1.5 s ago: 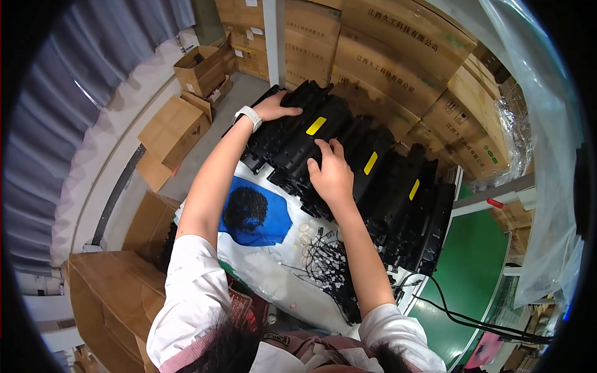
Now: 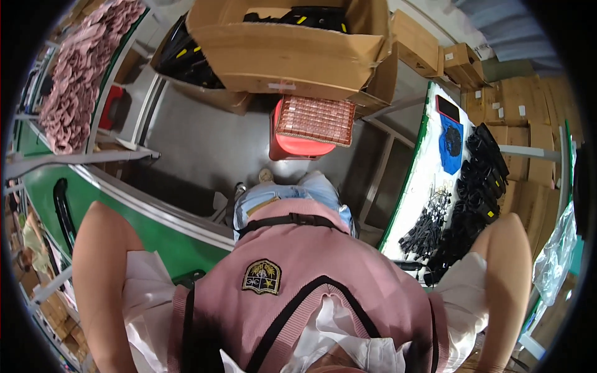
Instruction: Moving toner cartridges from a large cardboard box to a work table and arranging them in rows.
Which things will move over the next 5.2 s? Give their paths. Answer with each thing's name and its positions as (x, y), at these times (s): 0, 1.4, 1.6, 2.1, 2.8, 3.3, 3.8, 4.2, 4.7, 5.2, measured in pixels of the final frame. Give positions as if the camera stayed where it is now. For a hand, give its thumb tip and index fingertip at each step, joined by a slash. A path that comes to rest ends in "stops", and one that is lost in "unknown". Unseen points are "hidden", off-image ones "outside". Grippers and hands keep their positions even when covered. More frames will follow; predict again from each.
first stack of black toner cartridges: hidden hidden hidden outside (332, 34) (331, 33) (336, 25) (325, 33) stops
left hand: outside outside (145, 265)/(183, 299) (276, 27)/(279, 25) (297, 59)/(293, 56) (327, 70)/(319, 67) (321, 25)/(317, 26) (322, 36)/(313, 34) (315, 38)/(308, 31) (314, 30)/(310, 32)
right hand: outside (537, 261)/(527, 275) (514, 274)/(501, 285) (338, 85)/(325, 76) (342, 51)/(353, 49) (356, 44)/(359, 42) (359, 43)/(362, 40) (349, 56)/(351, 60) (326, 76)/(344, 71) (331, 71)/(353, 74)

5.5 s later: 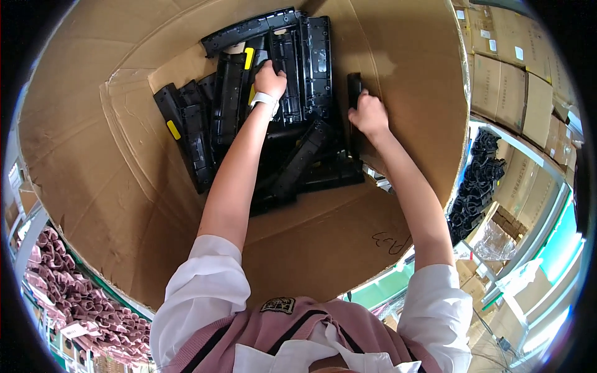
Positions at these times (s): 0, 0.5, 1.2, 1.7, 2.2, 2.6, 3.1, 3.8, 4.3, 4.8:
first stack of black toner cartridges: (301, 73) (302, 72) (304, 74) (307, 80) (331, 77) (324, 152) (320, 147) (449, 241) (391, 274) (459, 246)
left hand: (279, 68)/(269, 60) (284, 82)/(269, 70) (305, 85)/(271, 57) (311, 93)/(281, 70) (324, 87)/(301, 46) (313, 166)/(306, 130) (305, 168)/(302, 126) (427, 324)/(442, 290) (384, 316)/(388, 288) (458, 271)/(470, 250)
right hand: (352, 111)/(361, 98) (310, 46)/(325, 35) (315, 90)/(319, 77) (314, 113)/(315, 90) (332, 111)/(334, 82) (310, 181)/(314, 164) (303, 183)/(302, 164) (409, 306)/(454, 259) (377, 316)/(395, 284) (446, 269)/(457, 255)

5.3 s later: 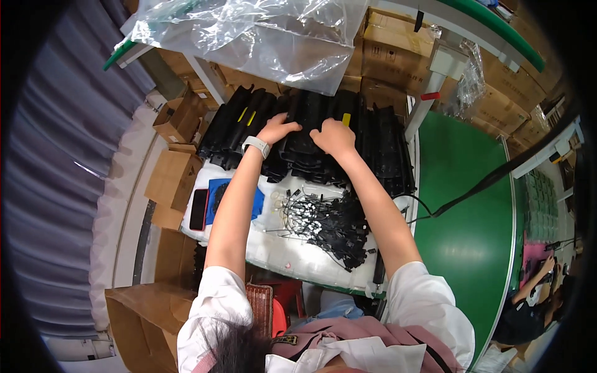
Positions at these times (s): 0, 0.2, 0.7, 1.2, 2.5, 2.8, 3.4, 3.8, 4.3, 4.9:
first stack of black toner cartridges: (308, 129) (319, 134) (298, 132) (298, 132) hidden hidden hidden hidden hidden hidden
second stack of black toner cartridges: hidden hidden hidden hidden (214, 334) (218, 333) (232, 336) (235, 339) (230, 343) (216, 322)
left hand: (305, 126)/(302, 118) (316, 125)/(303, 111) (251, 188)/(244, 179) outside (226, 361)/(217, 354) (237, 360)/(223, 349) (239, 360)/(231, 350) (237, 364)/(232, 354) (232, 370)/(235, 359) (240, 368)/(239, 358)
right hand: (317, 133)/(333, 130) (320, 134)/(342, 131) (291, 165)/(299, 147) (201, 334)/(194, 325) (211, 309)/(208, 308) (212, 315)/(210, 313) (234, 316)/(223, 314) (239, 315)/(231, 312) (228, 327)/(232, 320) (208, 308)/(209, 303)

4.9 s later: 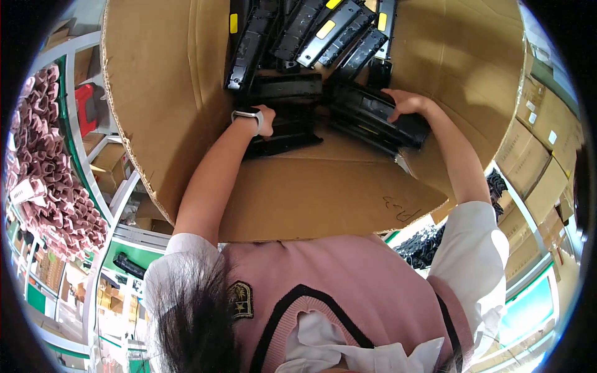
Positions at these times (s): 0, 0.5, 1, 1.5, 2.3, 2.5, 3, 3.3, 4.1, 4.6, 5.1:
second stack of black toner cartridges: (359, 112) (378, 65) (291, 55) (297, 48) (322, 40) (323, 33) (313, 40) (278, 49) (280, 32) (283, 21) (276, 26)
left hand: (266, 136)/(269, 114) (270, 74)/(267, 65) (267, 53)/(250, 56) (281, 52)/(249, 54) (310, 44)/(284, 30) (315, 27)/(287, 15) (308, 37)/(292, 33) (260, 40)/(249, 46) (275, 34)/(260, 30) (282, 29)/(252, 30) (274, 39)/(248, 34)
right hand: (392, 119)/(380, 92) (422, 86)/(414, 67) (309, 79)/(311, 65) (328, 73)/(329, 68) (317, 73)/(322, 57) (322, 52)/(328, 38) (312, 58)/(319, 47) (287, 75)/(291, 58) (289, 59)/(292, 39) (295, 42)/(299, 26) (292, 44)/(296, 24)

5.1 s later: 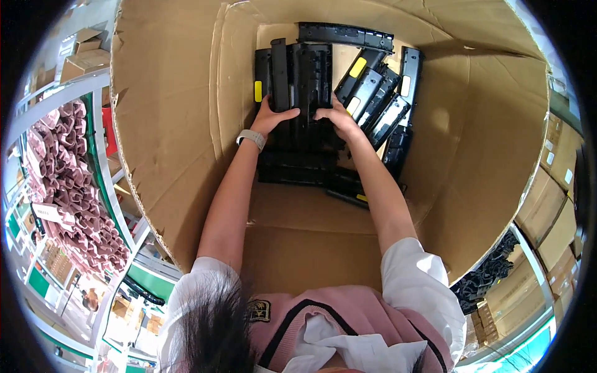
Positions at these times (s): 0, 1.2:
second stack of black toner cartridges: (300, 91) (283, 104)
left hand: (298, 109)/(273, 95) (277, 110)/(260, 96)
right hand: (315, 115)/(320, 89) (298, 114)/(291, 108)

